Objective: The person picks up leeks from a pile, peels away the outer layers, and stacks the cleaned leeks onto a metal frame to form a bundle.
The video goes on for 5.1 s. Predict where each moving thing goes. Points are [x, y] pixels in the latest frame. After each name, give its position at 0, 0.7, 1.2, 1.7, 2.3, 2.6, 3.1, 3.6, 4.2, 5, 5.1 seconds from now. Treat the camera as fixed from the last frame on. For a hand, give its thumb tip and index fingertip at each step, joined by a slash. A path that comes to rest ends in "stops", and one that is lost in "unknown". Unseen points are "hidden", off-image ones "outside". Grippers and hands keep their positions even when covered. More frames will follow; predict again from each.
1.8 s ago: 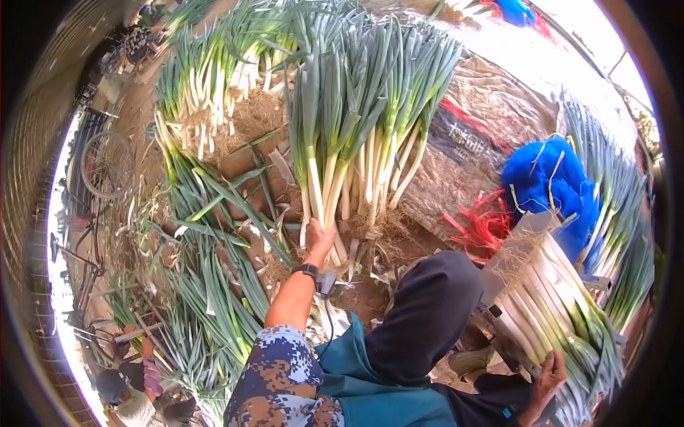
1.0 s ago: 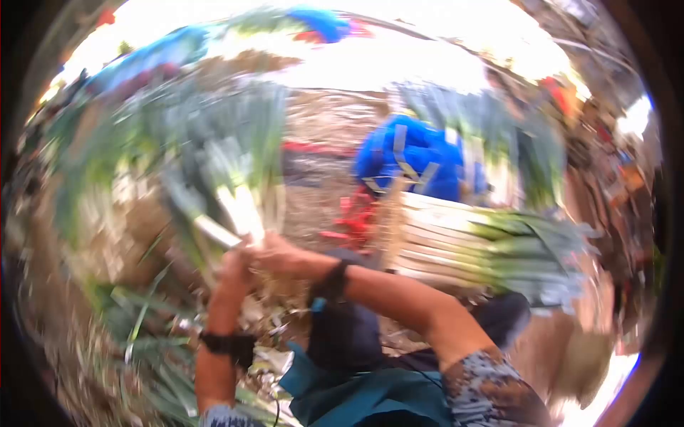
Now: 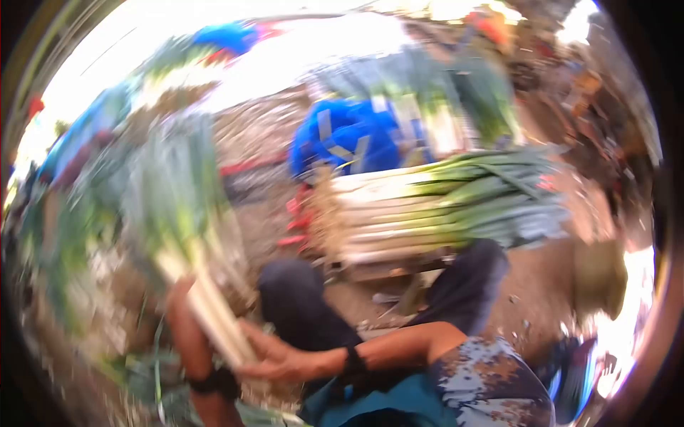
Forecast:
small bunch of leeks: [187, 262] [240, 184] [267, 200] stops
leek with fanned leaves: hidden [204, 212] [210, 223] [228, 210] [220, 211] stops
handful of peeled leeks: hidden hidden hidden hidden [277, 414] [277, 414] [283, 419] outside [259, 425] [285, 410] [288, 409]
left hand: [183, 291]/[191, 279] [250, 209]/[237, 194] [230, 245]/[217, 242] [251, 235]/[246, 237] [241, 387]/[246, 393] outside [343, 424]/[345, 426] outside outside [344, 418]/outside [343, 414]/[345, 423]
right hand: [238, 370]/[227, 327] [402, 228]/[400, 220] [373, 233]/[374, 225] [370, 245]/[370, 237] [379, 231]/[376, 224] [368, 232]/[366, 224] [354, 234]/[353, 220] [337, 249]/[333, 231] [315, 266]/[310, 251] [267, 340]/[254, 330] [264, 336]/[252, 327]

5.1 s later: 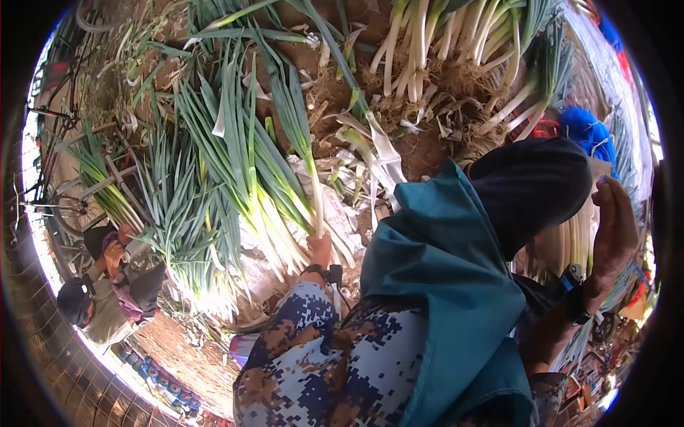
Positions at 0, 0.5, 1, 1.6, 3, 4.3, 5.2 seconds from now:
handful of peeled leeks: [312, 171] [313, 171] [268, 190] [403, 93] hidden [594, 273] [600, 262]
left hand: [327, 232]/[311, 238] [332, 233]/[313, 236] [262, 255]/[267, 259] [451, 137]/[480, 149] unknown
right hand: [605, 193]/[608, 178] [591, 193]/[593, 179] [591, 189]/[593, 171] [488, 231]/[509, 191] [573, 413]/[594, 385] [593, 290]/[601, 286] [599, 279]/[603, 276]

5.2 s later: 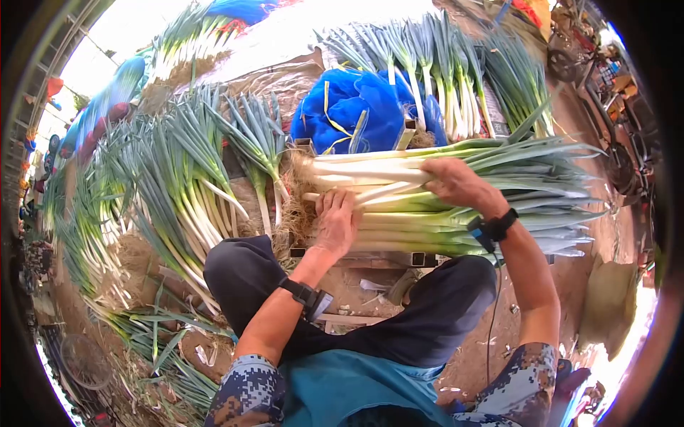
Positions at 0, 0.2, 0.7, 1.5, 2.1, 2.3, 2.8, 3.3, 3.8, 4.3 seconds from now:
handful of peeled leeks: [411, 174] [416, 169] [410, 172] [438, 179] [425, 177] [441, 181] [431, 180] [434, 172] [416, 155] [429, 160]
left hand: [359, 208]/[352, 192] [358, 202]/[357, 195] [357, 205]/[357, 192] [349, 195]/[347, 182] [348, 195]/[346, 183] [349, 195]/[346, 181] [345, 195]/[343, 183] [348, 194]/[349, 183] [346, 164]/[338, 150] [350, 159]/[341, 158]
right hand: [427, 188]/[427, 176] [434, 171]/[434, 165] [424, 170]/[422, 165] [466, 173]/[474, 167] [532, 156]/[548, 166] [531, 158]/[547, 167] [539, 153]/[543, 158] [450, 177]/[453, 161] [435, 153]/[444, 148] [453, 138]/[457, 142]

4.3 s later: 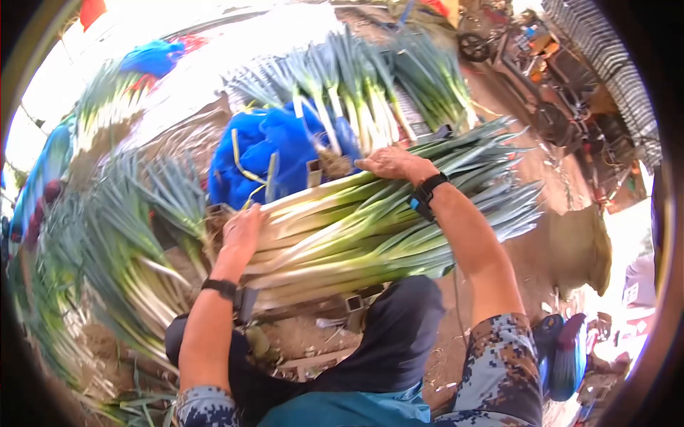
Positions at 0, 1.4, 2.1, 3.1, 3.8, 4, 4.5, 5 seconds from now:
thick leafy leek: hidden [147, 356] [132, 339] [129, 347] [90, 340] [138, 288] [344, 260] [504, 257]
left hand: [265, 215]/[256, 215] [251, 390]/[253, 390] [181, 376]/[181, 378] [166, 386]/[173, 375] [165, 403]/[146, 389] [199, 402]/[169, 385] [229, 342]/[217, 315] [314, 306]/[308, 280]
right hand: [366, 162]/[372, 164] [295, 355]/[291, 347] [314, 345]/[314, 339] [312, 349]/[312, 342] [135, 355]/[140, 347] [133, 268]/[128, 285] [484, 153]/[471, 132] [617, 214]/[605, 172]

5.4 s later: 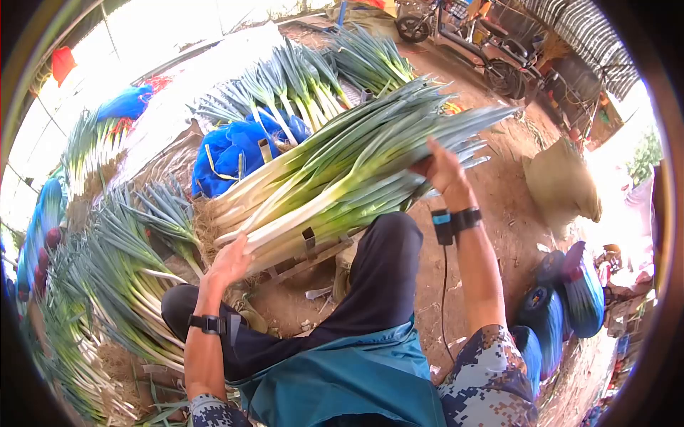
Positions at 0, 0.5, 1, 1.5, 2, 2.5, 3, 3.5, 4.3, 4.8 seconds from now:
thick leafy leek: [347, 187] [321, 217] [333, 209] [322, 216] [307, 183] [301, 182] [308, 190] stops
long slender leek: hidden hidden hidden hidden hidden hidden [128, 299] [128, 299] [137, 285] [112, 277]
left hand: [252, 255]/[246, 241] [241, 271]/[239, 264] [286, 248]/[281, 233] [284, 250]/[279, 236] [266, 224]/[261, 209] [270, 218]/[264, 208] [146, 333]/[143, 330] [179, 318]/[173, 330] [173, 311]/[171, 317] [134, 316]/[140, 315]
right hand: [429, 135]/[419, 138] [393, 188]/[376, 168] [384, 196]/[365, 170] [379, 190]/[361, 173] [365, 155]/[342, 139] [334, 175]/[318, 157] [342, 171]/[325, 157] [317, 182]/[316, 178] [324, 185]/[330, 187] [304, 177]/[308, 182]

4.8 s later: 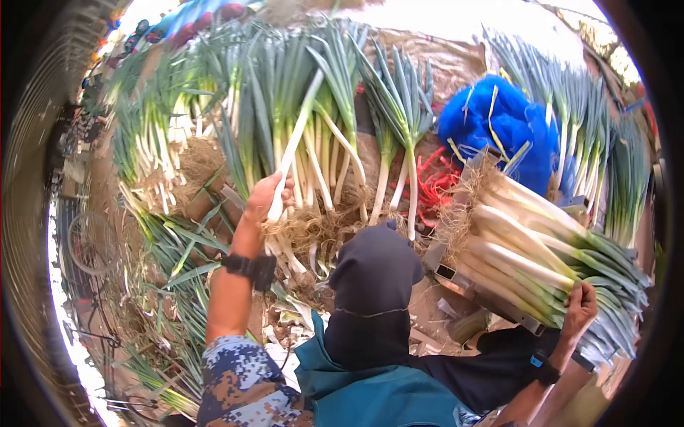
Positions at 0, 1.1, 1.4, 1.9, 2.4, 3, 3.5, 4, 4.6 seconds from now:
long slender leek: [303, 115] [231, 356] [315, 341] [437, 360] [606, 307] [574, 329] [573, 334] [559, 325] [570, 325]
left hand: [282, 171]/[290, 176] [274, 404]/[264, 395] [279, 403]/[285, 393] [268, 311]/[279, 315] [407, 209]/[409, 216] [522, 292]/[530, 280] [519, 298]/[528, 288] [514, 306]/[521, 296] [498, 301]/[503, 291]
right hand: [580, 285]/[577, 290] [142, 191]/[148, 169] [378, 8]/[324, 8] unknown

